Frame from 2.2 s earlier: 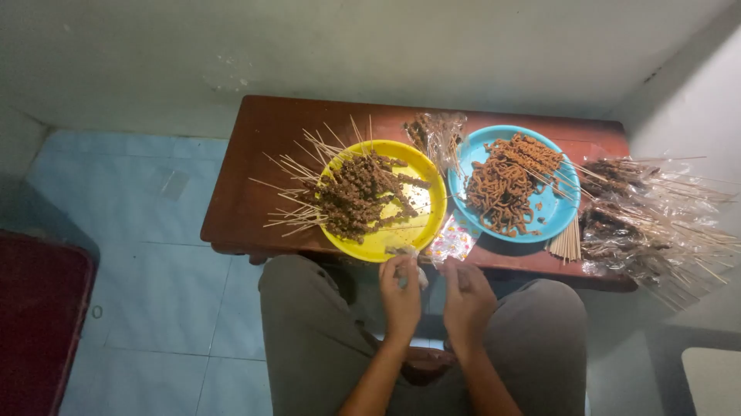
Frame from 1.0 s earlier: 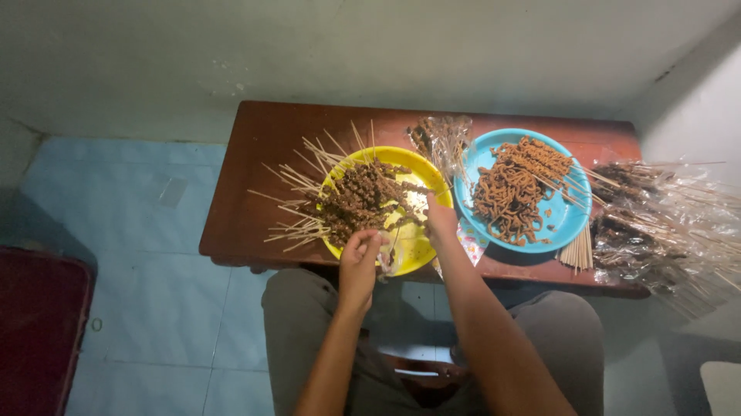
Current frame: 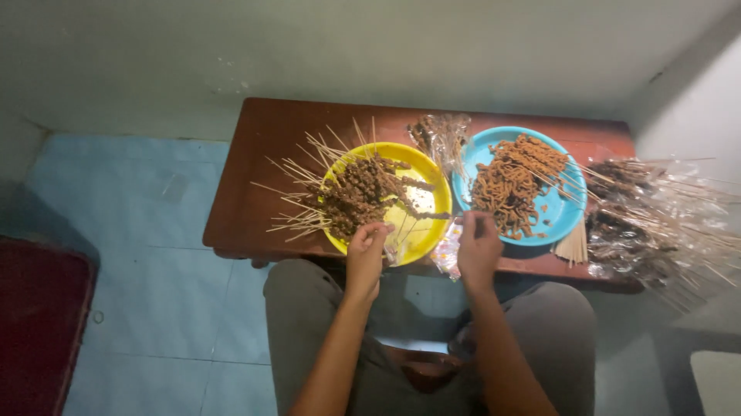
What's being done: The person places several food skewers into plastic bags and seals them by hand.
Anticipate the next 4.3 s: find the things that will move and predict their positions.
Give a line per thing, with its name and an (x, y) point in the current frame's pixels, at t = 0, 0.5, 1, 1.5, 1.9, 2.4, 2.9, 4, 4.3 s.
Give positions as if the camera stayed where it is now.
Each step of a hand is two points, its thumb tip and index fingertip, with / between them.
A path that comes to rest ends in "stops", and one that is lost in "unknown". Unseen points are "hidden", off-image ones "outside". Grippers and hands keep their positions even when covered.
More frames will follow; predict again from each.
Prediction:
clear plastic bag of skewers: (390, 246) (413, 269) (405, 251) (395, 258) (396, 273) (402, 277) (403, 287) (388, 274) (397, 257)
brown food skewer: (433, 215) (441, 265) (404, 245) hidden hidden hidden hidden hidden hidden
pair of brown food skewers: hidden hidden hidden hidden hidden (375, 166) (382, 164) (385, 162) (432, 168)
left hand: (382, 228)/(382, 227) (412, 236)/(413, 232) (395, 229)/(396, 226) (378, 236)/(377, 236) (378, 253)/(377, 255) (386, 254)/(385, 257) (385, 264)/(388, 268) (370, 254)/(371, 256) (385, 236)/(384, 228)
right hand: (471, 212)/(464, 217) (483, 269)/(476, 275) (421, 247)/(413, 251) (427, 182)/(423, 187) (386, 179)/(385, 180) (386, 178)/(385, 182) (379, 139)/(381, 145) (384, 132)/(385, 134) (465, 159)/(469, 155)

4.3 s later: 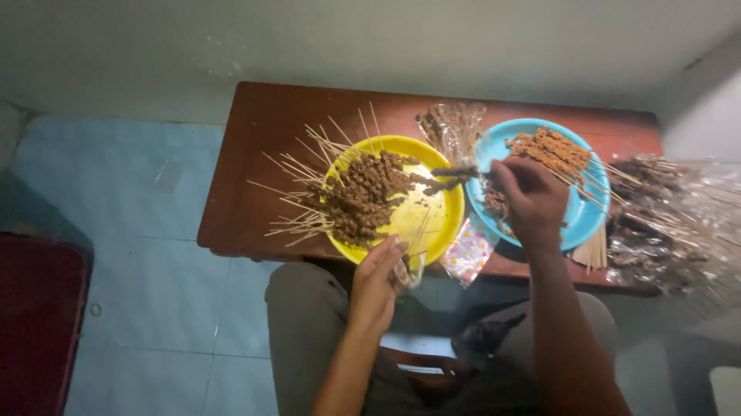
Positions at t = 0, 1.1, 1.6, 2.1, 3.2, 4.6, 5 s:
clear plastic bag of skewers: (409, 267) (448, 301) (457, 302) (621, 194) (657, 163) stops
pair of brown food skewers: (454, 177) (458, 307) hidden hidden hidden hidden hidden
colorful patterned packet of plastic bags: (468, 253) (468, 253) (468, 253) (468, 253) (468, 253) (476, 255) (484, 257)
left hand: (398, 249)/(396, 237) (454, 285)/(457, 272) (464, 290)/(472, 280) (428, 292)/(433, 286) (427, 299)/(428, 298) (455, 270)/(453, 278) (466, 280)/(463, 289)
right hand: (492, 168)/(497, 163) (459, 316)/(460, 307) (445, 317)/(455, 289) (672, 191)/(662, 201) (662, 227)/(657, 218) (480, 276)/(472, 277) (472, 276)/(475, 274)

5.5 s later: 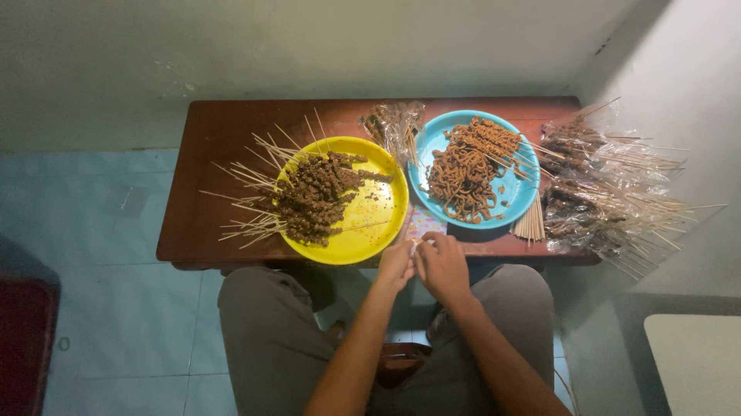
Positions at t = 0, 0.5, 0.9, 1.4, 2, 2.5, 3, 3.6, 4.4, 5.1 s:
clear plastic bag: hidden hidden hidden hidden hidden hidden hidden (427, 256) (422, 272) (425, 273)
left hand: (418, 232)/(413, 223) (416, 234)/(410, 236) (415, 235)/(408, 230) (419, 231)/(411, 238) (415, 236)/(413, 245) (428, 244)/(417, 243) (423, 234)/(417, 241) (420, 230)/(417, 236) (425, 242)/(415, 236) (417, 248)/(431, 244)
right hand: (417, 252)/(422, 253) (416, 254)/(421, 251) (413, 257)/(415, 256) (426, 273)/(425, 245) (424, 268)/(425, 270) (426, 264)/(427, 263) (412, 273)/(431, 259) (420, 278)/(421, 278) (411, 296)/(432, 303) (435, 270)/(436, 279)

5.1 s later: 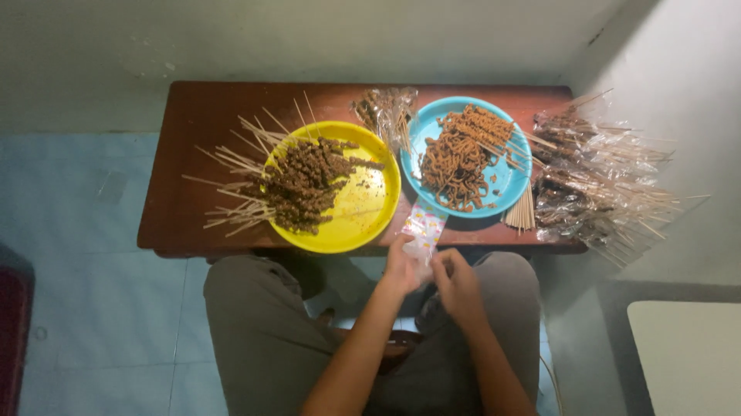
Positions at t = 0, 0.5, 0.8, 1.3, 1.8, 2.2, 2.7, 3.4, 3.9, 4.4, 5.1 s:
colorful patterned packet of plastic bags: (423, 229) (415, 224) (414, 222) (418, 222) (418, 221) (401, 237) stops
clear plastic bag: (424, 263) (422, 271) (445, 267) (442, 260) (466, 302) (521, 306) (416, 277) (378, 286) (419, 279) (556, 300) (501, 309)
clear plastic bag: hidden hidden hidden hidden hidden hidden hidden hidden (372, 278) (407, 244) (409, 218)
left hand: (414, 239)/(427, 234) (414, 240)/(421, 233) (409, 232)/(414, 232) (416, 229)/(422, 228) (416, 222)/(418, 227) (392, 236)/(401, 261) (397, 259)/(398, 261) (355, 263)/(355, 237) (356, 264)/(361, 256) (417, 247)/(417, 234) (440, 240)/(418, 207)
right hand: (435, 261)/(436, 270) (424, 297)/(434, 303) (462, 290)/(461, 293) (456, 287)/(455, 282) (513, 331)/(526, 315) (587, 287)/(591, 290) (440, 275)/(442, 274) (400, 261)/(402, 260) (441, 250)/(436, 245) (610, 283)/(611, 299) (535, 289)/(515, 297)

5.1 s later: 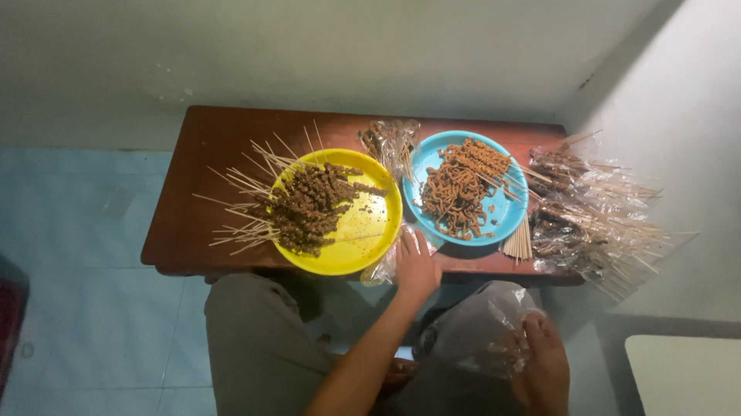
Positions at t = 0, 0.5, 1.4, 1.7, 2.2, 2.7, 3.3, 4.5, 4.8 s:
clear plastic bag: (496, 333) (468, 316) (356, 303) (369, 292) (365, 285) (369, 226) (349, 221) (320, 240) (319, 246)
clear plastic bag: (408, 240) (418, 214) (429, 207) stops
left hand: (437, 263)/(417, 230) (433, 253)/(417, 228) (337, 286)/(337, 293) (339, 299)/(346, 299) (352, 259)/(348, 261) (362, 223)/(354, 214) (337, 212)/(334, 224) (316, 241)/(312, 231) (319, 245)/(313, 240)
right hand: (529, 314)/(509, 321) (494, 308)/(483, 316) (368, 291)/(371, 285) (391, 267)/(385, 262) (366, 261)/(373, 264) (387, 196)/(390, 200) (355, 207)/(355, 198) (314, 162)/(329, 159) (304, 142)/(322, 131)

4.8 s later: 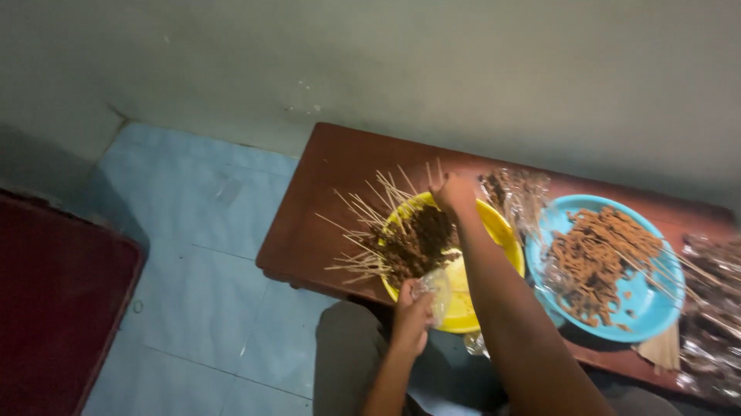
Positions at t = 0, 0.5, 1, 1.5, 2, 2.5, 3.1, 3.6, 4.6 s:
clear plastic bag: (432, 296) (430, 297) (435, 281) (465, 282) (484, 268) (486, 293) (471, 303) (453, 302) (443, 311)
pair of brown food skewers: (440, 220) (434, 218) (485, 238) (512, 293) (510, 285) (491, 290) (473, 305) (454, 303) (443, 312)
left hand: (432, 295)/(426, 287) (425, 299)/(420, 288) (434, 282)/(425, 268) (460, 274)/(463, 266) (493, 293)/(500, 270) (487, 280)/(485, 265) (462, 282)/(462, 276) (451, 285)/(453, 280) (442, 294)/(440, 292)
right hand: (429, 183)/(446, 173) (436, 182)/(431, 184) (535, 226)/(534, 221) (588, 307)/(588, 302) (570, 310)/(572, 305) (515, 309)/(519, 304) (477, 290)/(475, 285) (405, 198)/(421, 181) (437, 177)/(432, 187)

